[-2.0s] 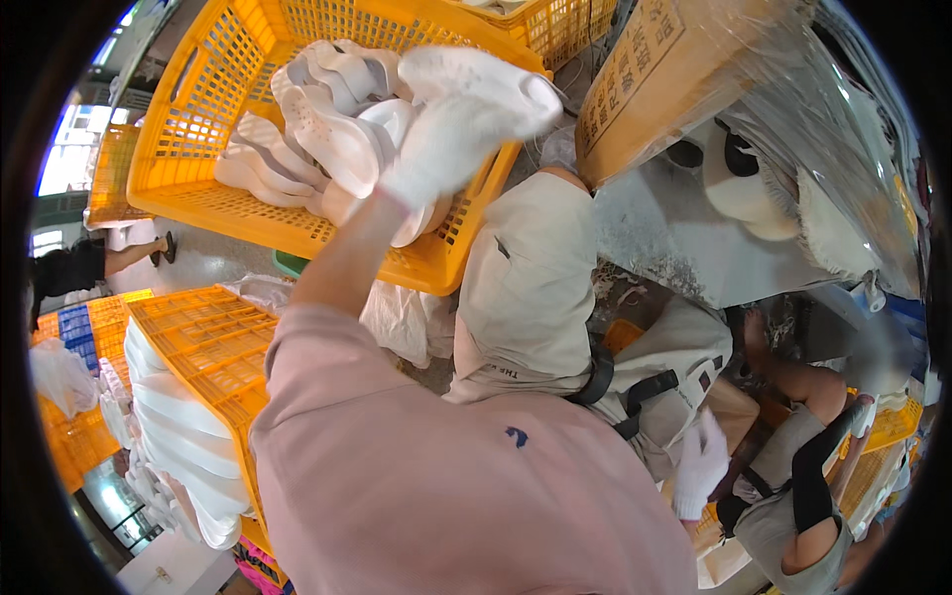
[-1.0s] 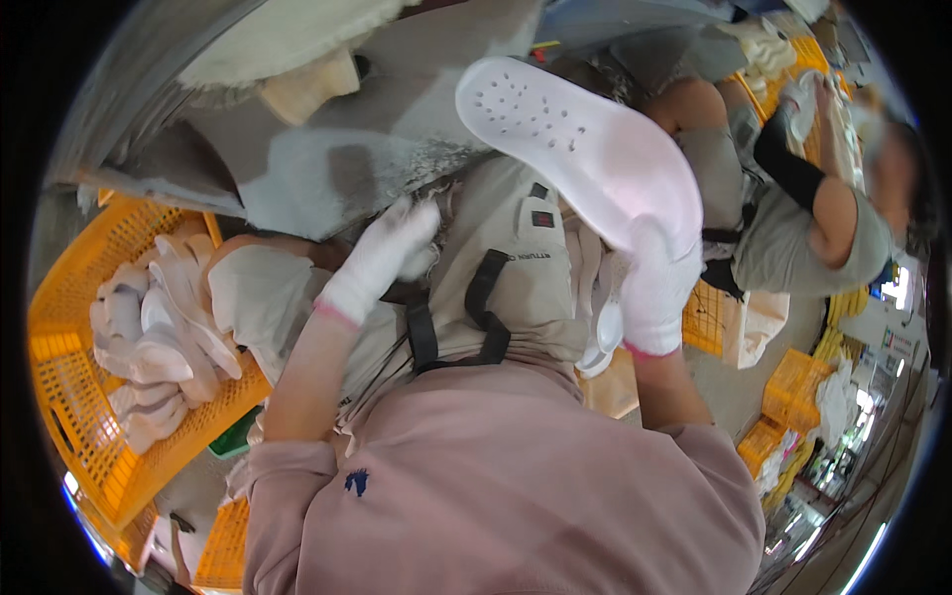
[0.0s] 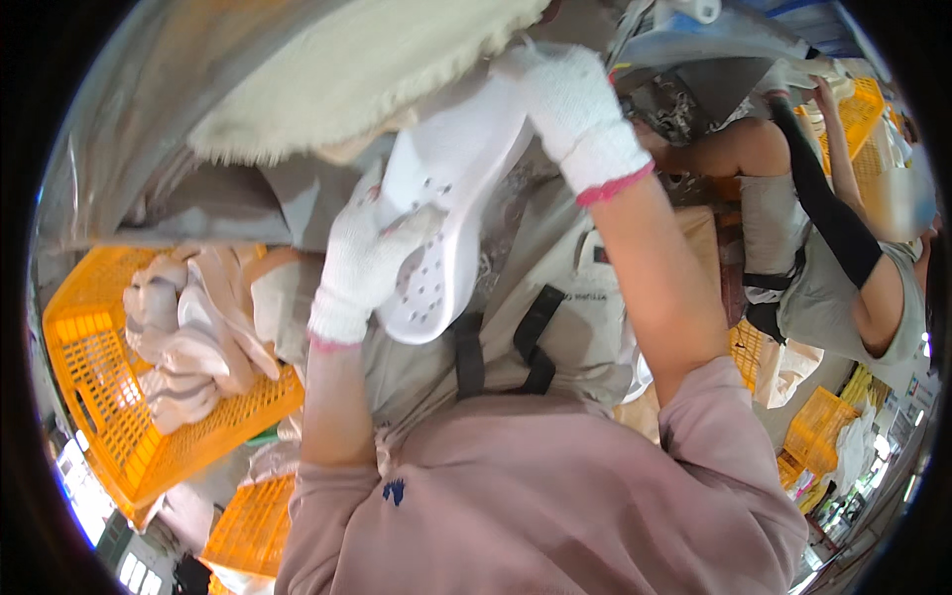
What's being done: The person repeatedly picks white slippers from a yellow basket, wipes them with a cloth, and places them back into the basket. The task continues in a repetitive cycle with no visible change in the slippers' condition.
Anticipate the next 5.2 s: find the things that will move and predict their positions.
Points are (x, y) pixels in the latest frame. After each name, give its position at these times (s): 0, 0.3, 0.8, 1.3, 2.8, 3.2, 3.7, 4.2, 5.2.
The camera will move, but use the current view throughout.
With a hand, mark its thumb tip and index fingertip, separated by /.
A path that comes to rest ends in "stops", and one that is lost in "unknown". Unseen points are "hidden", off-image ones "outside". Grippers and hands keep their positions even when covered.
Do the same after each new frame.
white perforated slipper: (449, 193) (509, 195) (472, 101) (529, 131) (433, 216) (451, 216) (413, 149) (428, 170) (447, 170)
left hand: (427, 216)/(404, 182) (493, 158)/(490, 139) (430, 114)/(408, 110) (500, 105)/(524, 107) (372, 98)/(415, 87) (385, 108)/(428, 97) (353, 129)/(398, 104) (396, 127)/(418, 108) (387, 124)/(419, 108)
right hand: (515, 82)/(499, 71) (519, 137)/(509, 110) (531, 82)/(529, 68) (543, 215)/(510, 181) (387, 257)/(361, 205) (434, 313)/(458, 228) (386, 204)/(405, 178) (396, 223)/(404, 151) (445, 258)/(429, 216)

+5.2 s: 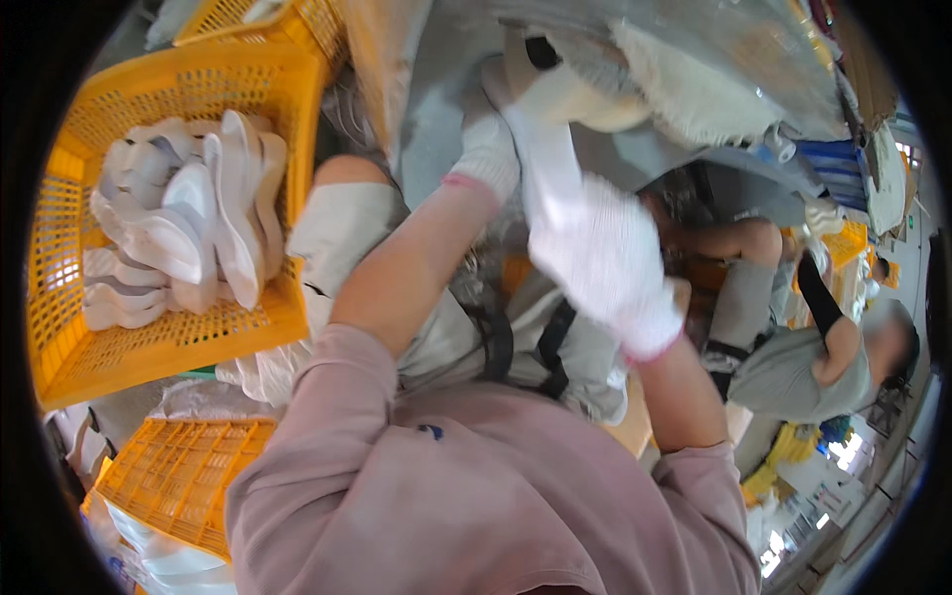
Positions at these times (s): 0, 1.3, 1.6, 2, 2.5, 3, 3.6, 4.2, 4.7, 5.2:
white perforated slipper: (547, 171) (642, 223) (641, 366) hidden hidden hidden hidden hidden hidden hidden
white perforated slipper: (155, 239) (155, 239) (145, 249) (463, 261) (668, 208) (555, 189) (665, 175) (627, 186) (547, 150) (550, 135)
left hand: (490, 103)/(522, 105) (435, 153)/(437, 161) (133, 205)/(143, 206) (440, 288)/(437, 231) (602, 124)/(620, 126) (531, 193)/(505, 141) (630, 135)/(622, 125) (623, 138)/(615, 138) (509, 84)/(547, 91) (539, 120)/(551, 124)
right hand: (546, 244)/(546, 203) (631, 332)/(639, 304) (641, 342)/(652, 314) (549, 302)/(547, 255) (661, 277)/(680, 248) (642, 126)/(635, 124) (653, 215)/(723, 189) (634, 203)/(650, 156) (549, 200)/(555, 161) (518, 149)/(538, 144)

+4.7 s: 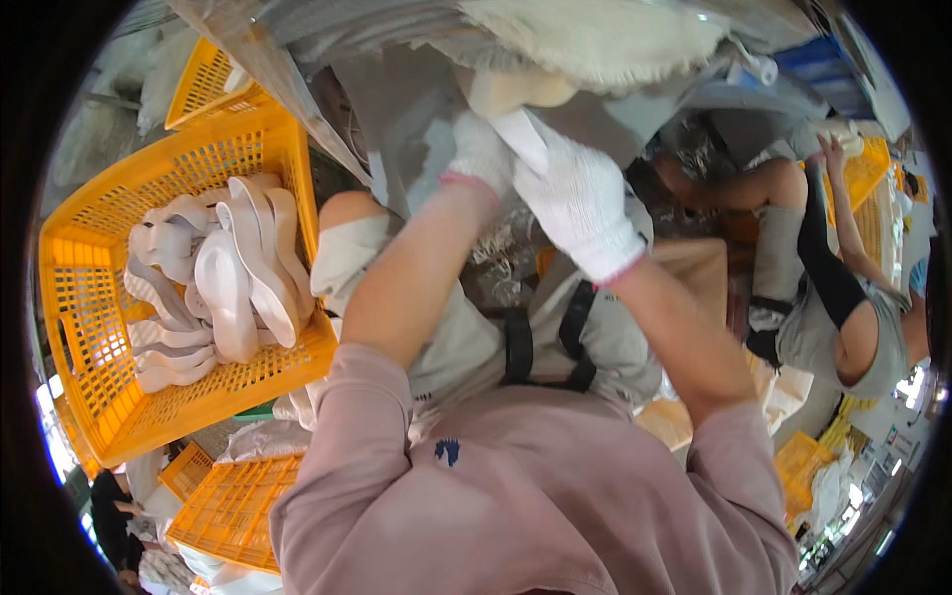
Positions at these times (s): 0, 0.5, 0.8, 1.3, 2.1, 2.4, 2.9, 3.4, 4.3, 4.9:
white perforated slipper: (521, 140) (514, 125) (528, 124) (547, 228) (556, 253) (580, 211) (542, 224) (583, 231) (521, 167) (516, 127)
left hand: (472, 87)/(512, 82) (510, 112)/(525, 112) (544, 117)/(543, 107) (494, 111)/(525, 122) (489, 122)/(470, 108) (516, 144)/(502, 124) (488, 117)/(509, 98) (423, 156)/(550, 143) (484, 97)/(533, 96) (457, 87)/(505, 80)
right hand: (531, 187)/(525, 148) (485, 147)/(508, 136) (512, 148)/(515, 130) (567, 286)/(573, 228) (591, 251)/(547, 251) (585, 261)/(594, 222) (600, 258)/(559, 243) (612, 330)/(599, 274) (516, 244)/(552, 182) (482, 166)/(518, 128)

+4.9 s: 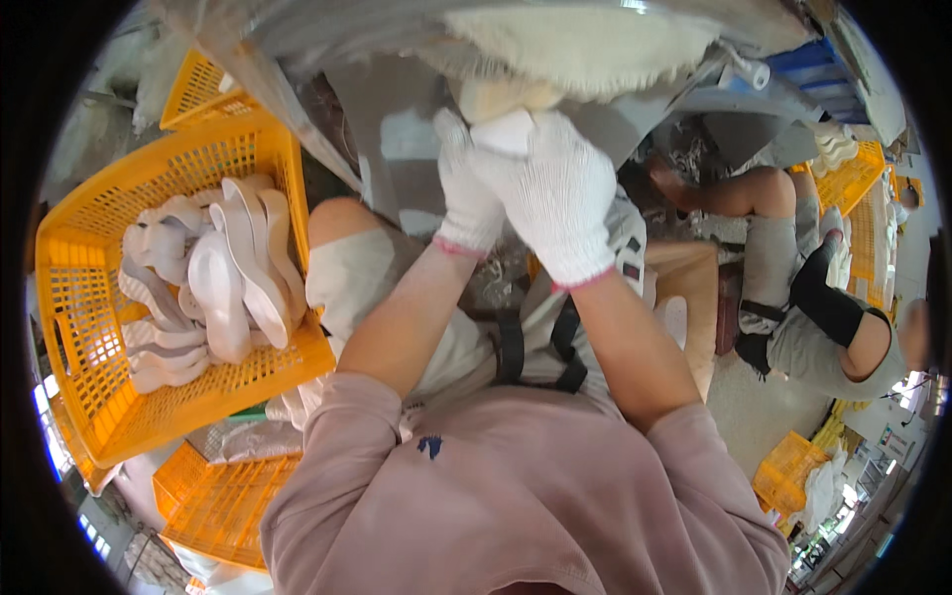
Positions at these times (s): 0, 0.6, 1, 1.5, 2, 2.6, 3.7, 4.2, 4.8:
white perforated slipper: (504, 134) (534, 182) (557, 213) hidden hidden hidden hidden hidden hidden
white perforated slipper: (219, 295) (219, 295) (219, 295) (221, 286) (473, 373) (657, 163) (601, 178) (559, 100) (576, 177)
left hand: (448, 92)/(497, 84) (472, 115)/(508, 101) (458, 123)/(500, 113) (234, 266)/(186, 253) (458, 253)/(526, 274) (586, 106)/(593, 94) (587, 134)/(580, 129) (508, 105)/(486, 107) (522, 112)/(564, 120)
right hand: (471, 172)/(508, 134) (527, 265)/(533, 215) (586, 272)/(594, 221) (688, 335)/(694, 322) (567, 309)/(543, 263) (660, 209)/(683, 177) (614, 172)/(621, 120) (599, 103)/(617, 92) (588, 231)/(570, 193)

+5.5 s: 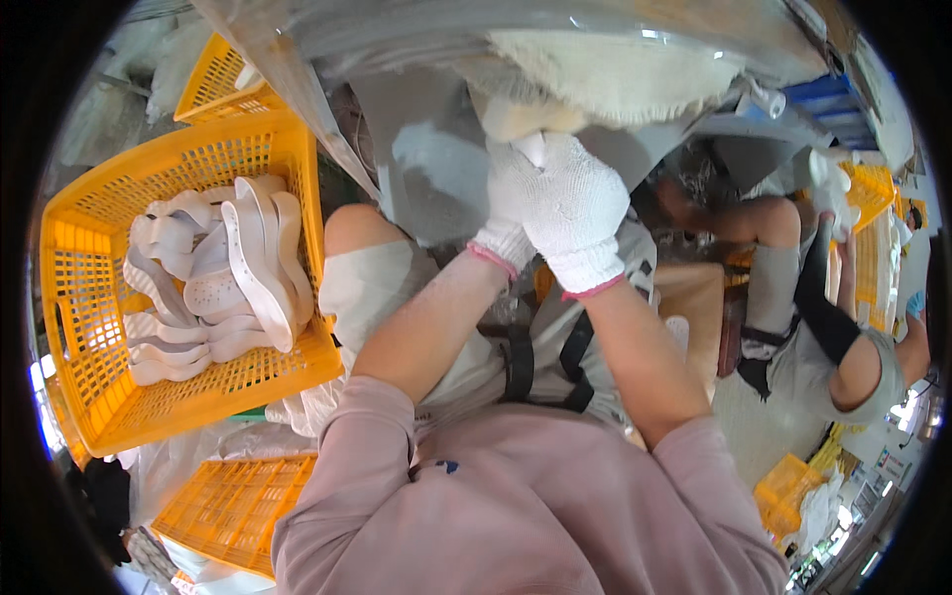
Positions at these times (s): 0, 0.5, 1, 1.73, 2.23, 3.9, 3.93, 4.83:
white perforated slipper: (530, 149) (534, 236) (530, 165) (542, 258) (581, 254) hidden hidden hidden
white perforated slipper: (257, 275) (257, 275) (257, 275) (257, 275) (257, 275) (623, 160) (605, 149) (577, 206)
left hand: (534, 134)/(537, 128) (503, 90)/(543, 100) (479, 107)/(520, 105) (497, 134)/(524, 123) (488, 140)/(525, 132) (588, 109)/(600, 110) (570, 107)/(577, 113) (594, 168)/(584, 152)
right hand: (506, 172)/(530, 170) (516, 223)/(511, 162) (520, 209)/(519, 165) (510, 222)/(528, 187) (593, 344)/(600, 303) (668, 219)/(689, 182) (664, 202)/(675, 169) (616, 165)/(619, 136)

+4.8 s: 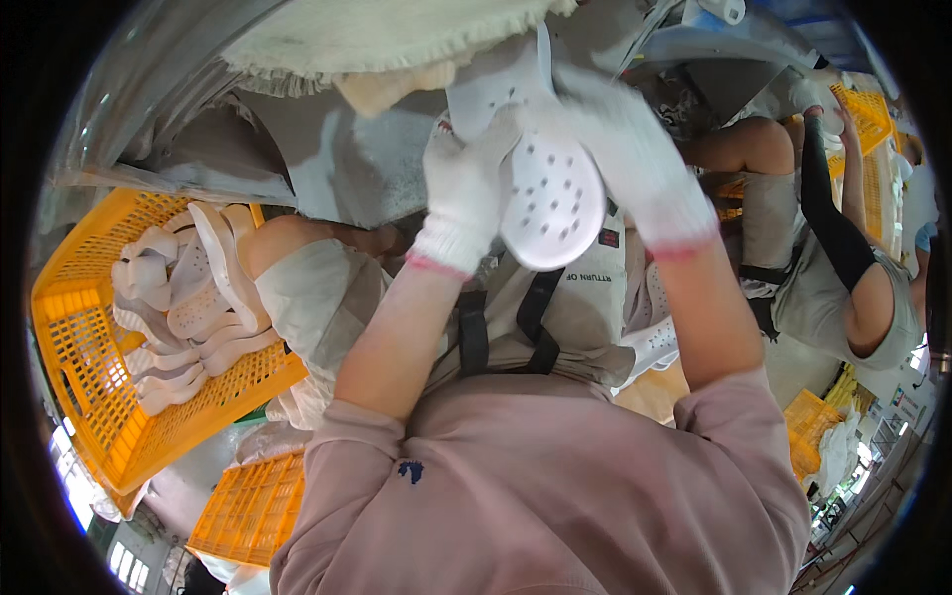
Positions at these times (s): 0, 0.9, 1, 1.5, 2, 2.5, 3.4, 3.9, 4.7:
white perforated slipper: (528, 156) (572, 96) (544, 105) (453, 137) (442, 115) (468, 219) (430, 123) (459, 151) (666, 269)
left hand: (516, 116)/(507, 98) (548, 80)/(547, 83) (520, 83)/(540, 87) (429, 81)/(461, 76) (430, 72)/(447, 64) (417, 81)/(458, 72) (387, 105)/(425, 82) (417, 89)/(441, 72) (348, 179)/(354, 175)
right hand: (531, 108)/(540, 73) (580, 165)/(564, 107) (575, 181)/(554, 146) (458, 178)/(444, 140) (411, 138)/(432, 125) (418, 225)/(438, 149) (401, 158)/(415, 119) (454, 247)/(450, 171) (666, 317)/(681, 298)

